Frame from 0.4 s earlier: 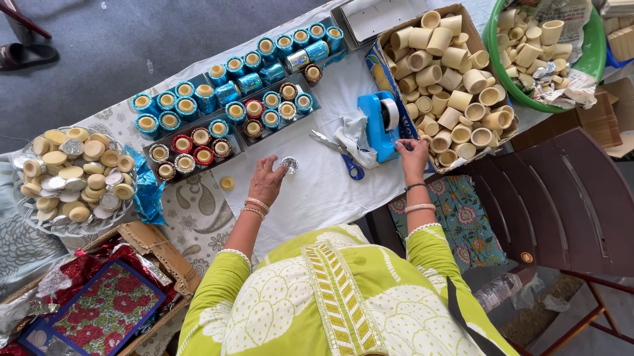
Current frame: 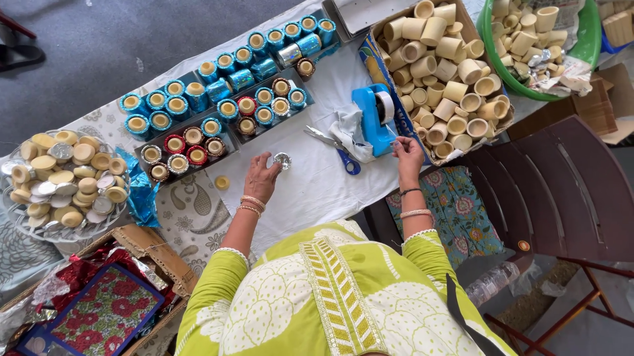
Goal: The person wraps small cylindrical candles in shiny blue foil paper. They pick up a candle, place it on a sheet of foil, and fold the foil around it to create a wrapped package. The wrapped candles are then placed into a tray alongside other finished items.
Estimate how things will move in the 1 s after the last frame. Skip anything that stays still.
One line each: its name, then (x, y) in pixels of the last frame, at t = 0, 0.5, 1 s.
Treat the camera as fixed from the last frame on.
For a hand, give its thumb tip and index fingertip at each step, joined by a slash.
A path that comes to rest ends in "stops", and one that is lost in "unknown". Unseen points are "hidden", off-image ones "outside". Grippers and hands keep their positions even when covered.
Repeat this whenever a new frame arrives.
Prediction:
strip of clear tape: (391, 133) (395, 145) (351, 182)
right hand: (396, 140)/(397, 138) (393, 148)/(396, 147) (348, 174)/(349, 171)

